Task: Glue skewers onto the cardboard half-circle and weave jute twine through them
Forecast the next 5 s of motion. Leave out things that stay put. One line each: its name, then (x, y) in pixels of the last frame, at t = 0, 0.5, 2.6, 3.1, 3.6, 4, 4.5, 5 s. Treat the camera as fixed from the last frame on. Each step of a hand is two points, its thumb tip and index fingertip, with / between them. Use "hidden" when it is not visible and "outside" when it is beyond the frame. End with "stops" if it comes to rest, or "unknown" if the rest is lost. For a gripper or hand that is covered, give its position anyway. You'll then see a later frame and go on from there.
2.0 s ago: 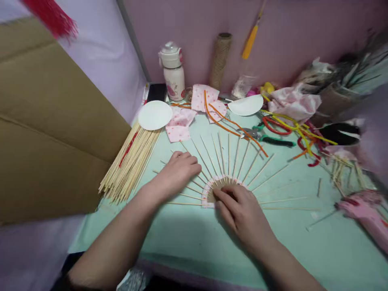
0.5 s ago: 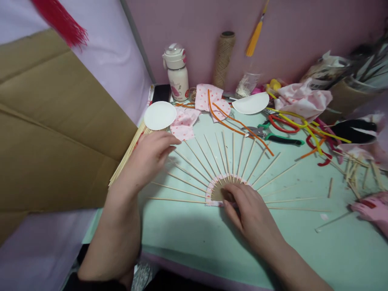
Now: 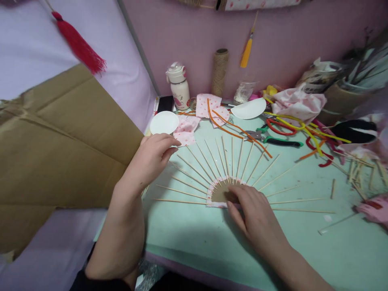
pink hot glue gun: (377, 212) (377, 212) hidden hidden (257, 205) (247, 200) (244, 199) (244, 198)
thin bamboo skewer: (199, 163) (202, 165) (178, 139) (192, 151) (200, 166) stops
left hand: (176, 148)/(181, 146) (194, 158)/(196, 160) (174, 135)/(178, 136) (185, 147)/(192, 146) (196, 161)/(201, 162) (196, 163)/(198, 165) stops
right hand: (230, 202)/(228, 192) (238, 201)/(231, 198) unknown

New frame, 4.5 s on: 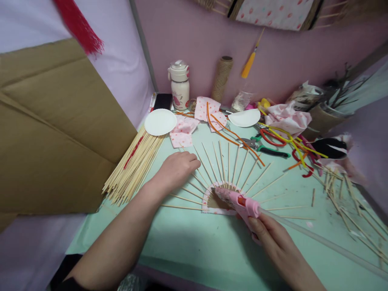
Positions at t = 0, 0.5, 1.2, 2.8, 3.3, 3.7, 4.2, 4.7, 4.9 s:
pink hot glue gun: (242, 205) (243, 205) (243, 205) (281, 229) (338, 226) (367, 225) (374, 231) stops
left hand: (193, 167)/(194, 169) (194, 167)/(194, 169) (194, 167)/(194, 169) (196, 170)/(195, 172) (198, 171)/(198, 174) (197, 170)/(198, 174) (199, 172)/(197, 174) (201, 173)/(198, 176) (201, 174)/(198, 177)
right hand: (246, 216)/(233, 204) (245, 215)/(232, 203) (245, 216)/(232, 206) (278, 237)/(259, 226) unknown

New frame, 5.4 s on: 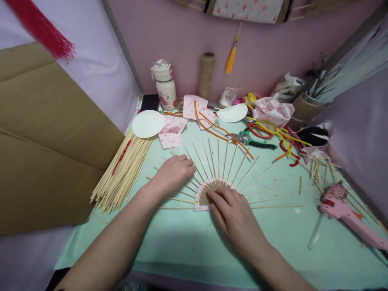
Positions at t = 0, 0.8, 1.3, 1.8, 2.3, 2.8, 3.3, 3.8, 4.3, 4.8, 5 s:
left hand: (192, 175)/(189, 176) (192, 175)/(190, 176) (192, 176)/(190, 176) (193, 175)/(190, 176) (192, 174)/(189, 176) (192, 174)/(189, 176) (192, 174)/(190, 176) (192, 175)/(191, 176) (193, 183)/(194, 180) stops

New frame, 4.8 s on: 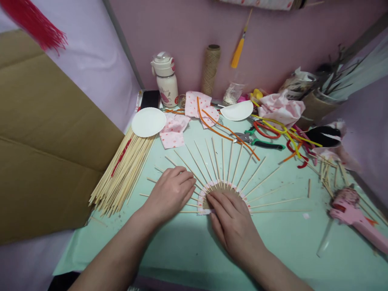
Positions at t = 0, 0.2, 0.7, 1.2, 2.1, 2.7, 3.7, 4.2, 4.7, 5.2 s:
left hand: (195, 186)/(197, 183) (195, 187)/(196, 184) (196, 187)/(197, 184) (196, 187)/(197, 185) (204, 204)/(200, 175) (205, 205)/(200, 177) (206, 209)/(198, 176) stops

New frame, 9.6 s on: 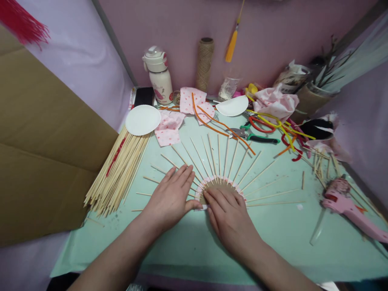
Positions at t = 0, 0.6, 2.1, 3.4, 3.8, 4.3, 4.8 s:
right hand: (209, 205)/(203, 194) (208, 205)/(202, 194) (208, 217)/(201, 208) (206, 217)/(198, 208) stops

